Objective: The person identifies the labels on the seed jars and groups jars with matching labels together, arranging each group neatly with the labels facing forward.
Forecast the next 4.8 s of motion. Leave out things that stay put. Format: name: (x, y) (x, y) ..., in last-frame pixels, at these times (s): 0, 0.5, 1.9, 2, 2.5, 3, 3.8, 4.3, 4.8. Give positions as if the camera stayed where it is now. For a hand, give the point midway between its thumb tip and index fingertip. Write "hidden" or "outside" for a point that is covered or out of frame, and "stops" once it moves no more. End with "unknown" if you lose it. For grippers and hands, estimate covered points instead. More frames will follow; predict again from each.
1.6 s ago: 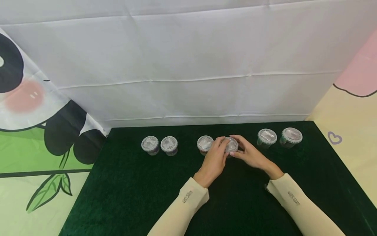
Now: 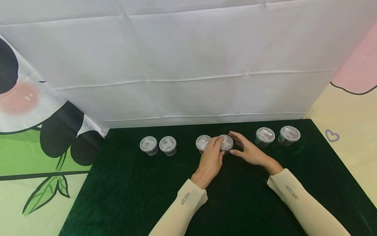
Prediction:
left hand: (218, 144) (226, 147) (241, 150) (242, 151) (245, 150) (249, 148) (253, 142) stops
right hand: (225, 141) (237, 145) (267, 146) (267, 146) (268, 144) (268, 143) (266, 139) (265, 138) (263, 137)

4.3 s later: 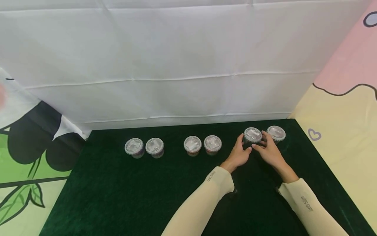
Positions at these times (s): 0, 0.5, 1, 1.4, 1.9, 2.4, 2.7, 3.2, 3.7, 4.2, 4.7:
seed jar with teal label: (252, 138) (254, 138) (253, 144) (251, 151) (241, 157) (233, 160) (228, 162) (221, 166) (215, 169) (211, 170) (207, 171)
left hand: (242, 140) (243, 142) (240, 144) (239, 146) (233, 150) (224, 152) (219, 155) (212, 159) (206, 161) (200, 162) (196, 162)
right hand: (252, 138) (251, 137) (250, 140) (248, 146) (240, 150) (232, 152) (225, 153) (219, 157) (212, 160) (208, 160) (204, 162)

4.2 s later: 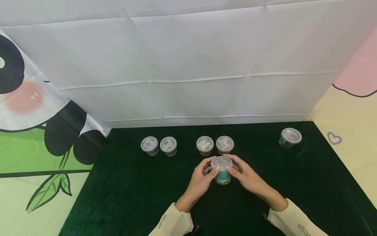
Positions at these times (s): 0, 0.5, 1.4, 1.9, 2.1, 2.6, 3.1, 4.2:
seed jar with teal label: (222, 170) (218, 171) (213, 170) (209, 169) (208, 169) (201, 170) (183, 174) (150, 181)
left hand: (212, 161) (208, 161) (203, 160) (199, 160) (198, 161) (192, 163) (174, 168) (140, 176)
right hand: (219, 160) (215, 161) (210, 161) (208, 161) (206, 160) (199, 161) (182, 166) (147, 175)

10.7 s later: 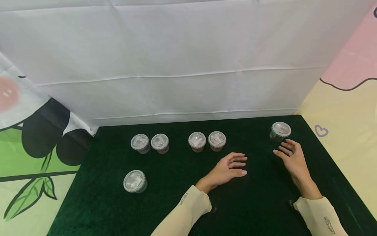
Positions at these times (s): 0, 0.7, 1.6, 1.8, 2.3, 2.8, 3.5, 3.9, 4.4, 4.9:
seed jar with teal label: (280, 132) (280, 132) (280, 132) (280, 132) (279, 131) (280, 131) (274, 136) (265, 141) (254, 149) (241, 151)
left hand: (238, 162) (251, 153) (261, 143) (262, 141) (264, 137) (268, 135) (260, 134) (253, 138) (246, 144) (233, 146)
right hand: (274, 144) (284, 137) (283, 133) (282, 133) (279, 131) (277, 130) (271, 134) (263, 139) (253, 145) (240, 145)

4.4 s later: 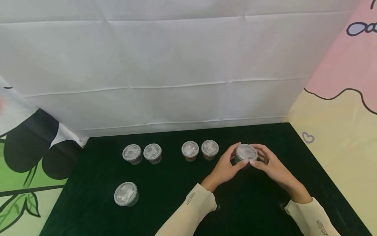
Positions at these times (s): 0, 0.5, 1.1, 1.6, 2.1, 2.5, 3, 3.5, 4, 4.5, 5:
seed jar with teal label: (246, 155) (233, 157) (221, 161) (213, 164) (208, 167) (204, 168) (201, 169) (200, 169) (199, 170) (196, 171) (192, 172)
left hand: (238, 151) (225, 153) (213, 155) (204, 158) (199, 160) (195, 161) (192, 163) (190, 162) (189, 163) (186, 164) (182, 165)
right hand: (245, 152) (232, 152) (220, 153) (211, 156) (206, 159) (202, 161) (198, 161) (197, 160) (196, 161) (194, 163) (190, 164)

